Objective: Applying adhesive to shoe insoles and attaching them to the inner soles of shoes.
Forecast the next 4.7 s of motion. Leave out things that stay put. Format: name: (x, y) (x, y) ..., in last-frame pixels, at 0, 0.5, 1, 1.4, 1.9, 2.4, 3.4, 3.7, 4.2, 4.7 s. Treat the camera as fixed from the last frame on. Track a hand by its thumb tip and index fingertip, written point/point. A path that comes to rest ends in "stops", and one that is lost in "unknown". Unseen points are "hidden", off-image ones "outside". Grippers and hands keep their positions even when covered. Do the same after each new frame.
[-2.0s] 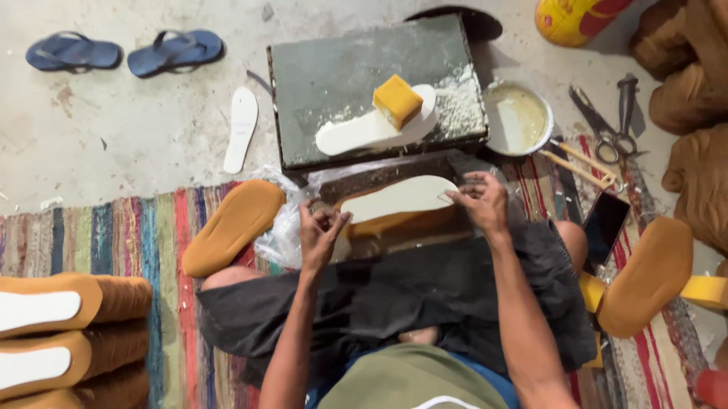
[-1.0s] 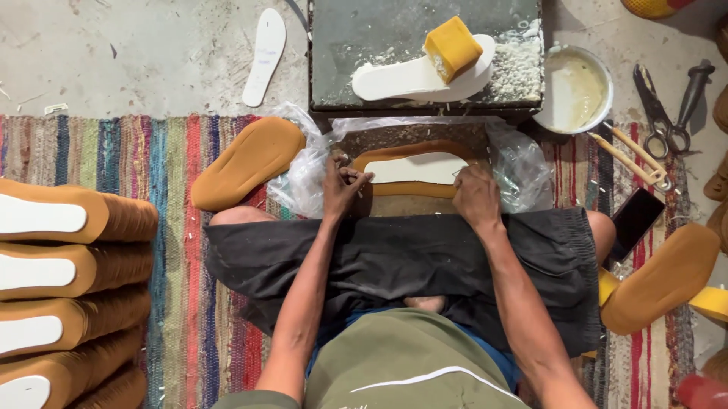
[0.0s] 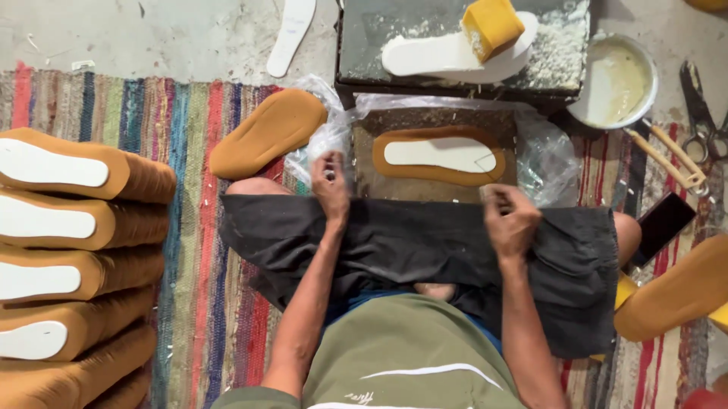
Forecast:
tan fabric sole piece: (268, 133) (268, 133) (268, 133) (268, 133) (268, 133) (268, 133) (268, 133) (268, 133) (275, 131) (413, 187)
left hand: (338, 157)/(332, 154) (373, 194)/(426, 219) (383, 183)/(464, 203) (366, 177)/(450, 186) (387, 191)/(448, 189) (364, 144)/(362, 109) (257, 109)/(254, 72) (210, 49)/outside (237, 163)/(225, 166) (365, 199)/(381, 170)
right hand: (488, 189)/(491, 184) (430, 228)/(420, 207) (470, 209)/(472, 202) (464, 219)/(464, 197) (468, 225)/(465, 214) (453, 193)/(446, 190) (297, 205)/(286, 147) outside (559, 198)/(546, 205) (430, 206)/(475, 142)

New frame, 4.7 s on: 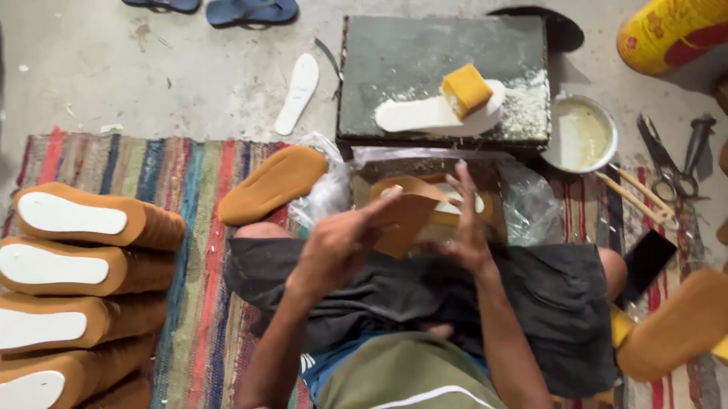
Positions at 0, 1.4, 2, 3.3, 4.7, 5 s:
white insole: (435, 111) (435, 111) (435, 111) (435, 111) (435, 111) (445, 95)
tan fabric sole piece: (404, 216) (433, 195) (434, 187) stops
yellow glue sponge block: (466, 91) (466, 91) (568, 104) (514, 81) (441, 122) (566, 141)
left hand: (361, 228)/(373, 200) (377, 197)/(366, 191) (395, 126)/(397, 105) (375, 118)/(387, 112) (378, 123)/(389, 105) (385, 119)/(391, 99)
right hand: (421, 233)/(456, 174) (483, 200)/(497, 194) (579, 114)/(572, 110) (498, 100)/(501, 78) (445, 137)/(442, 116) (562, 149)/(581, 126)

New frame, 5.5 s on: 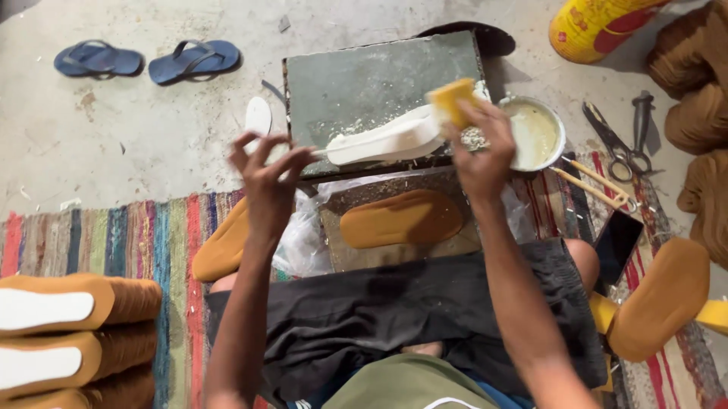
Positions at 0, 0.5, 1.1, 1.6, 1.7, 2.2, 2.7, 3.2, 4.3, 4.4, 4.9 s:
white insole: (387, 134) (366, 213) (409, 217) (405, 219) (405, 219) (406, 220) (405, 221) (403, 214) stops
yellow glue sponge block: (454, 103) (422, 125) stops
small yellow foam scrap: hidden hidden hidden hidden hidden hidden hidden hidden outside outside (346, 262)
left hand: (321, 166)/(319, 160) (295, 235)/(290, 225) (350, 220)/(332, 197) (360, 224)/(344, 207) (361, 223)/(345, 206) (360, 226)/(346, 207) (364, 227)/(351, 205) (323, 233)/(310, 215) (287, 241)/(264, 236) (288, 241)/(264, 236) (281, 246)/(255, 241)
right hand: (452, 127)/(467, 102) (426, 215)/(428, 197) (463, 218)/(469, 203) (449, 222)/(455, 214) (452, 222)/(448, 220) (434, 255)/(408, 224) (427, 245)/(405, 210) (553, 260)/(553, 259) (586, 394)/(599, 383) (603, 384)/(612, 370) (356, 262)/(355, 246)

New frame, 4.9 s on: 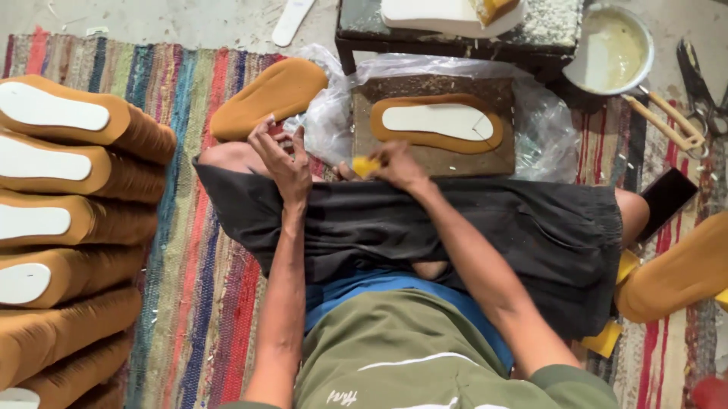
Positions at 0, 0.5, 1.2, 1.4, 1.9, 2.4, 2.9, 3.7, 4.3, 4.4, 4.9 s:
tan fabric sole piece: (268, 99) (268, 99) (268, 99) (268, 99) (268, 99) (268, 99) (268, 99) (268, 99) (268, 99) (268, 99) (285, 101)
small yellow foam scrap: (365, 166) hidden hidden hidden (370, 184) hidden hidden hidden hidden hidden hidden
left hand: (301, 127)/(274, 115) (303, 130)/(280, 119) (291, 151)/(282, 148) (366, 235)/(359, 210) (351, 247)/(353, 217) (331, 170)/(326, 140) (267, 180)/(245, 171) (245, 150)/(235, 134) (299, 133)/(298, 117) (268, 98)/(265, 93) (247, 127)/(236, 129)
right hand: (376, 169)/(377, 153) (381, 184)/(373, 179) (471, 171)/(477, 170) (440, 240)/(444, 224) (460, 273)/(457, 265) (418, 201)/(421, 183) (388, 232)/(390, 216) (395, 216)/(395, 205) (402, 179)/(403, 165) (440, 172)/(441, 166) (584, 174)/(580, 167)

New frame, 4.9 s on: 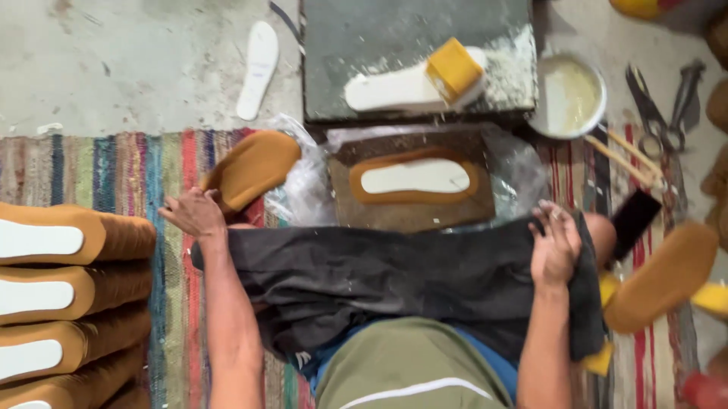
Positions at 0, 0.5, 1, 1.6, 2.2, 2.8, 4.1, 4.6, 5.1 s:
tan fabric sole piece: (250, 167) (249, 173) (249, 185) (412, 280) (436, 178) (419, 179) stops
yellow glue sponge block: (454, 69) (454, 69) (454, 69) (454, 69) (454, 69) (454, 69) (578, 86) (479, 45) (511, 46)
left hand: (213, 193)/(201, 197) (199, 183)/(191, 188) (208, 205)/(187, 209) (332, 269)/(342, 254) (353, 176)/(349, 161) (352, 180)/(344, 171) (354, 105)/(370, 98) (351, 98)/(367, 88) (357, 88)/(365, 81)
right hand: (562, 217)/(557, 209) (535, 223)/(540, 219) (532, 230)/(536, 227) (431, 248)/(445, 207) (488, 172)/(491, 166) (465, 179)/(472, 181) (585, 117)/(592, 90) (478, 73)/(475, 54) (496, 65)/(497, 39)

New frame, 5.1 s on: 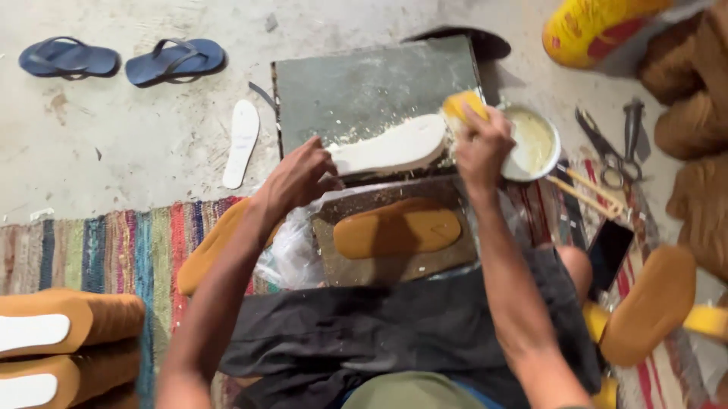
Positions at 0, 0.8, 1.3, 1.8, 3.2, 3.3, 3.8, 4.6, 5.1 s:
white insole: (389, 144) (389, 144) (394, 140) (340, 218) (401, 229) (402, 228) (400, 231) (395, 238) (395, 238)
tan fabric sole piece: (213, 244) (213, 244) (213, 244) (213, 244) (213, 244) (213, 244) (213, 244) (237, 254) (224, 221)
yellow glue sponge block: (465, 110) (399, 157) (476, 104) (433, 128) stops
left hand: (335, 165)/(342, 159) (340, 189)/(349, 169) (322, 158)/(322, 151) (272, 254)/(267, 244) (356, 237)/(340, 225) (356, 239)/(340, 227) (356, 240)/(341, 231) (237, 226)/(223, 223) (258, 239)/(257, 227)
right hand: (451, 130)/(447, 111) (402, 182)/(388, 162) (472, 133)/(486, 104) (416, 186)/(427, 152) (446, 230)/(452, 220) (448, 235)/(443, 233) (420, 253)/(408, 232) (444, 277)/(444, 267) (401, 285)/(403, 264)

